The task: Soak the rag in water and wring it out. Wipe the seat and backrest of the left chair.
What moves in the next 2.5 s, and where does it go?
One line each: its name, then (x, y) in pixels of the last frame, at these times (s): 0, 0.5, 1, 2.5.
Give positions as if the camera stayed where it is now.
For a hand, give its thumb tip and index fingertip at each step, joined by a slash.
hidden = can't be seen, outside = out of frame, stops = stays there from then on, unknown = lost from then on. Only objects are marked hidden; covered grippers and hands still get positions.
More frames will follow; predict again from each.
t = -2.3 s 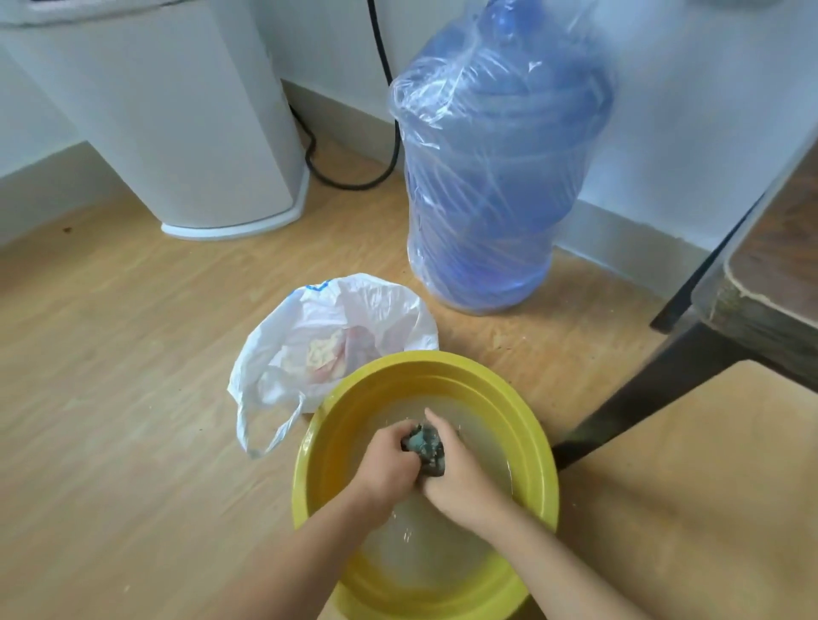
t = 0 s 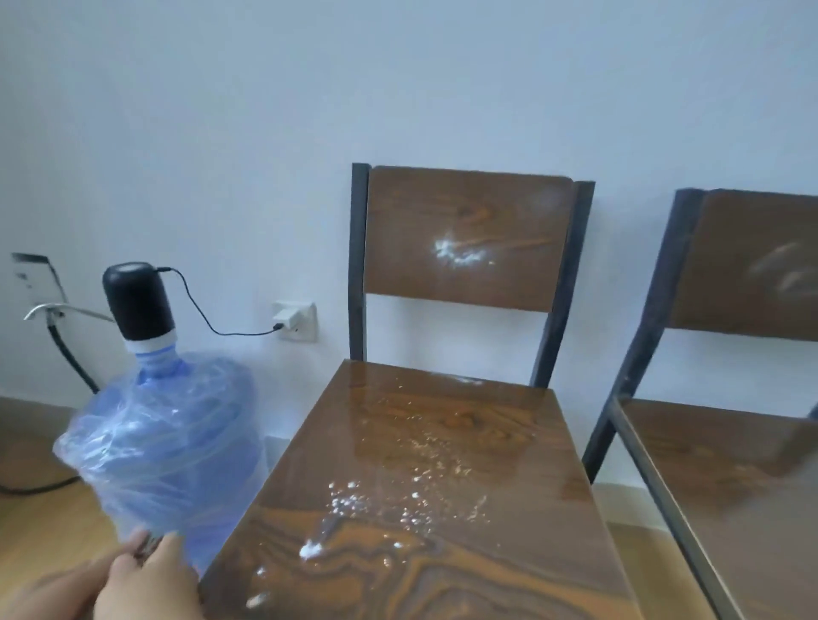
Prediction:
green rag: (148, 548) (294, 455) (467, 429) (361, 500)
left hand: (46, 458)/(64, 459) (229, 497)/(220, 500) (256, 490)/(263, 497) (238, 500)/(246, 496)

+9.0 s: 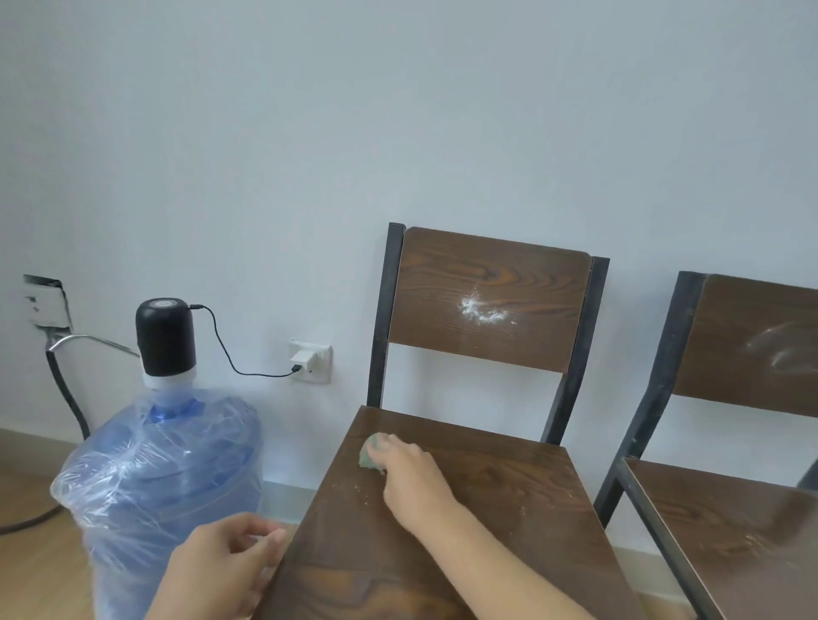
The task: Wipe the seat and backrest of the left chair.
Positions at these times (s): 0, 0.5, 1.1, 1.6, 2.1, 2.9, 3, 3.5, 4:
green rag: (372, 453) (358, 506) (537, 495) outside outside outside (599, 551) (452, 442) (433, 455)
left hand: (286, 536)/(291, 544) (292, 532)/(292, 546) (290, 538)/(292, 549) (292, 534)/(291, 547) (278, 545)/(279, 541) (292, 530)/(294, 525) (296, 529)/(307, 527) (297, 525)/(308, 527) (344, 411)/(334, 451)
right hand: (408, 474)/(373, 452) (397, 519)/(351, 484) (565, 518)/(533, 479) outside outside outside/(614, 615) (618, 580)/(586, 539) (466, 448)/(450, 435) (457, 454)/(433, 457)

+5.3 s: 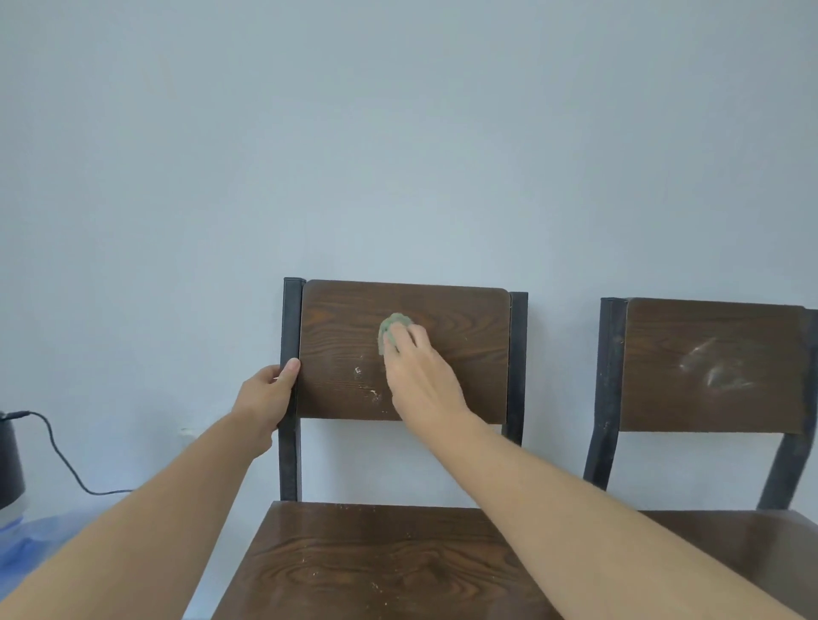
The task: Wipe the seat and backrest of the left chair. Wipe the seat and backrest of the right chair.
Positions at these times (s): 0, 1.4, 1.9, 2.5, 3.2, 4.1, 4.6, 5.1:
green rag: (394, 331) hidden hidden hidden outside outside outside outside

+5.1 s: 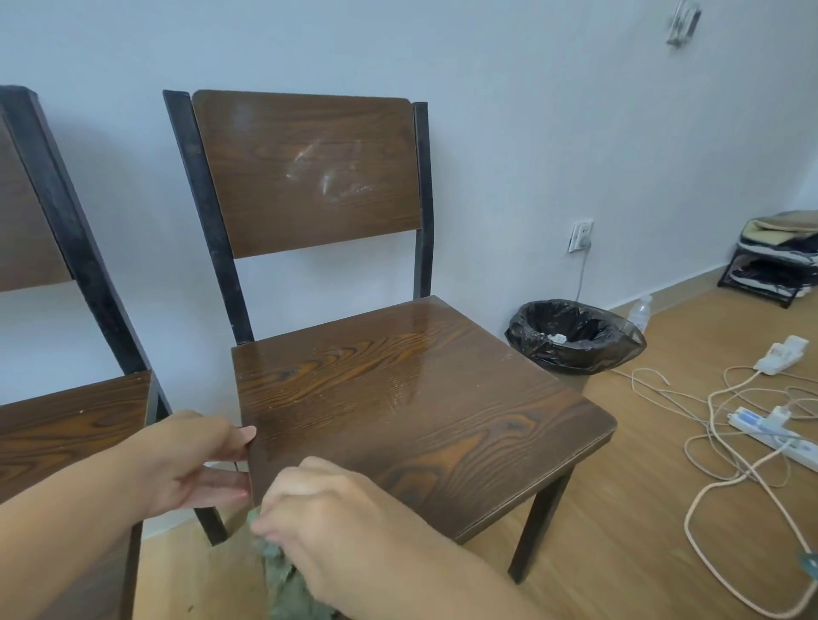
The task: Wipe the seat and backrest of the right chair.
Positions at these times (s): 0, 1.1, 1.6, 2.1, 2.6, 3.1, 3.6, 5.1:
green rag: (289, 575) (555, 466) (315, 618) (543, 380) (527, 343) (406, 317) (273, 408) (254, 547)
left hand: (249, 446)/(254, 445) (239, 445)/(226, 472) (236, 443)/(234, 463) (235, 440)/(236, 461) (235, 429)/(239, 453) (226, 406)/(231, 431) (213, 409)/(225, 433) (237, 436)/(248, 449)
right hand: (309, 520)/(288, 528) (561, 441)/(549, 446) (342, 562)/(348, 566) (543, 363)/(534, 370) (523, 347)/(519, 355) (392, 326)/(390, 312) (262, 417)/(266, 405) (287, 530)/(229, 545)

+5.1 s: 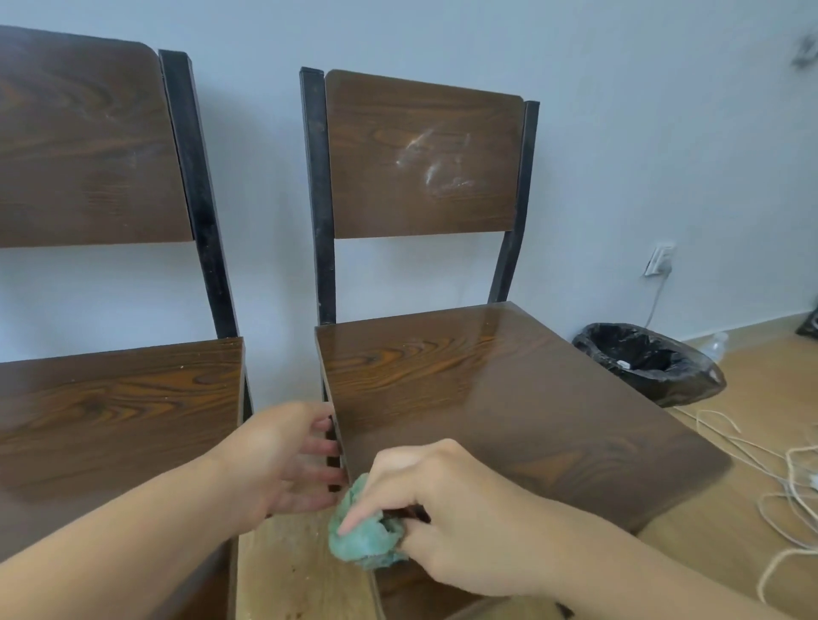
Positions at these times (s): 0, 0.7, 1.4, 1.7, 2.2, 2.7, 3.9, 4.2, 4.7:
green rag: (366, 529) (679, 380) (508, 304) (494, 302) (400, 331) (509, 156) (392, 147) (405, 127) (412, 210)
left hand: (333, 413)/(339, 428) (358, 435)/(358, 434) (315, 249)/(293, 265) (305, 196)/(311, 219) (314, 188)/(323, 206) stops
right hand: (397, 517)/(342, 522) (675, 386)/(695, 394) (514, 307)/(512, 306) (496, 306)/(493, 300) (418, 330)/(398, 336) (513, 167)/(509, 159) (410, 167)/(397, 146) (424, 154)/(407, 126) (426, 233)/(412, 210)

